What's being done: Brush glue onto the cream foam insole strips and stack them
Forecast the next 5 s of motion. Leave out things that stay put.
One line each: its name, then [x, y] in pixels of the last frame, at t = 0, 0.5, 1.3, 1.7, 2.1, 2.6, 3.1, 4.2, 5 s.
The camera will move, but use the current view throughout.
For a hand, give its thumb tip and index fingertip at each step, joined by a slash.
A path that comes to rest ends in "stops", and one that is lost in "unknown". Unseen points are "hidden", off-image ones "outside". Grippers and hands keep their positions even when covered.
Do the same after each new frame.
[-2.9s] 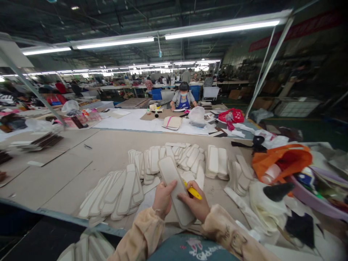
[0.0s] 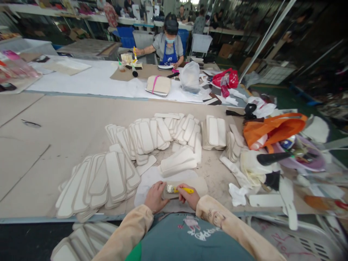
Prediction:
yellow-handled glue brush: [181, 190] [206, 188] [181, 192] [183, 193] [192, 193] [184, 198] [183, 189] [214, 186] [193, 193]
right hand: [179, 188]/[177, 191] [203, 186]/[200, 188] [179, 192]/[176, 192] [181, 193]/[178, 194] [188, 193]/[185, 193] [183, 202]/[180, 197] [183, 190]/[181, 190] [213, 187]/[212, 186] [193, 194]/[191, 193]

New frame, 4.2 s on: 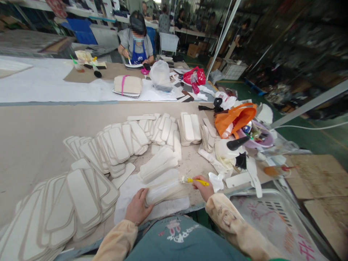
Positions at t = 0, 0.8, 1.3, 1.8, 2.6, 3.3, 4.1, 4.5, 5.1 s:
yellow-handled glue brush: [195, 181] [175, 193] [190, 187] [185, 188] [176, 196] [193, 188] [203, 184] [217, 187] [222, 184]
left hand: [150, 203]/[148, 190] [150, 204]/[149, 190] [150, 204]/[148, 189] [150, 204]/[149, 190] [150, 203]/[148, 190] [150, 204]/[149, 190] [150, 197]/[147, 190] [161, 182]/[160, 175] [176, 193]/[179, 175]
right hand: [193, 182]/[193, 181] [175, 194]/[174, 193] [190, 189]/[188, 188] [185, 188]/[182, 187] [177, 201]/[172, 198] [193, 187]/[190, 187] [202, 185]/[200, 182] [217, 188]/[213, 183] [236, 187]/[228, 186]

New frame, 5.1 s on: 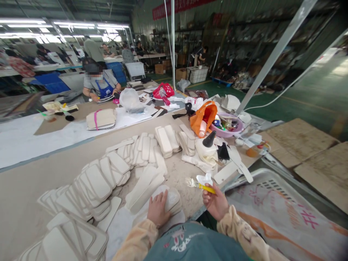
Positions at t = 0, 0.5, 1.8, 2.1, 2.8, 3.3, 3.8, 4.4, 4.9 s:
yellow-handled glue brush: [201, 186] [201, 185] [189, 185] [188, 199] [179, 196] [179, 195] [179, 194] hidden hidden
beige backing strip: [169, 201] [169, 201] [169, 201] [169, 201] [169, 201] [169, 201] [137, 216] [107, 227] outside
cream foam insole strip: [148, 191] [149, 189] [162, 209] [166, 225] [155, 212] [157, 211] [157, 212] [156, 206] [151, 209]
left hand: [167, 211]/[166, 191] [134, 197]/[133, 195] [146, 219]/[149, 222] [150, 247]/[150, 241] [135, 227]/[131, 222] [137, 226]/[134, 223] [137, 225]/[134, 224] [127, 215]/[127, 212] [127, 196]/[128, 194]
right hand: [212, 185]/[207, 186] [208, 180]/[206, 184] [187, 196]/[190, 190] [183, 208]/[189, 204] [174, 202]/[179, 201] [176, 201]/[179, 201] [178, 199]/[179, 200] unknown

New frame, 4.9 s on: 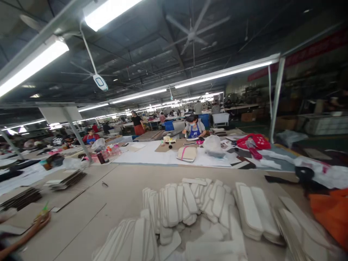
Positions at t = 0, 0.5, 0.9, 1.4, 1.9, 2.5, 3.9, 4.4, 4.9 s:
beige backing strip: outside outside outside outside outside outside outside outside [145, 244]
cream foam insole strip: outside outside outside outside outside outside outside outside [151, 250]
left hand: [204, 244]/[203, 243] [201, 230]/[193, 220] [202, 235]/[201, 229] [208, 240]/[208, 238] [217, 245]/[215, 241] [211, 243]/[212, 239] outside/[204, 253] outside/[203, 258] [153, 239]/[153, 239]

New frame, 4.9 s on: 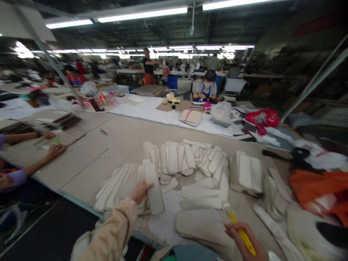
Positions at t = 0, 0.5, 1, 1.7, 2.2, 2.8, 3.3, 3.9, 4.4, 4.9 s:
yellow-handled glue brush: [239, 230] [246, 235] [240, 244] outside [223, 243] [200, 225] [236, 246] [209, 241] [221, 238] [213, 232]
cream foam insole strip: [153, 188] [145, 183] stops
beige backing strip: [200, 224] [200, 224] [202, 227] [210, 232] [204, 229] stops
left hand: [157, 182]/[155, 181] [175, 210]/[171, 201] [182, 232]/[184, 211] [186, 230]/[196, 216] [181, 230]/[187, 208] [185, 232]/[187, 211] stops
right hand: [230, 231]/[234, 230] [258, 238]/[249, 235] [247, 242]/[239, 243] outside [226, 242]/[220, 242] [199, 222]/[196, 224] [235, 242]/[231, 242] [206, 239]/[203, 239] [220, 234]/[217, 237] [212, 228]/[209, 228]

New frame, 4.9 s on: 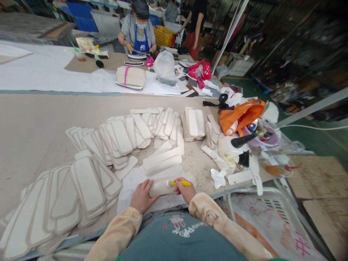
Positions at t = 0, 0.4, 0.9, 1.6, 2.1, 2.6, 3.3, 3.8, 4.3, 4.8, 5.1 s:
yellow-handled glue brush: [178, 183] [196, 181] [177, 186] [175, 187] [171, 187] [170, 193] [202, 181] [178, 193] [178, 192] [180, 193] [200, 188]
left hand: [156, 195]/[153, 181] [156, 196]/[152, 180] [148, 195]/[148, 198] [152, 194]/[149, 196] stops
right hand: [176, 181]/[174, 183] [194, 180]/[193, 180] [177, 186]/[174, 187] [172, 187]/[170, 189] [169, 186]/[167, 187] [170, 191]/[168, 193] [199, 179]/[197, 181] [177, 195]/[173, 192] [179, 194]/[175, 190] [179, 196]/[175, 193] [196, 186]/[193, 187]

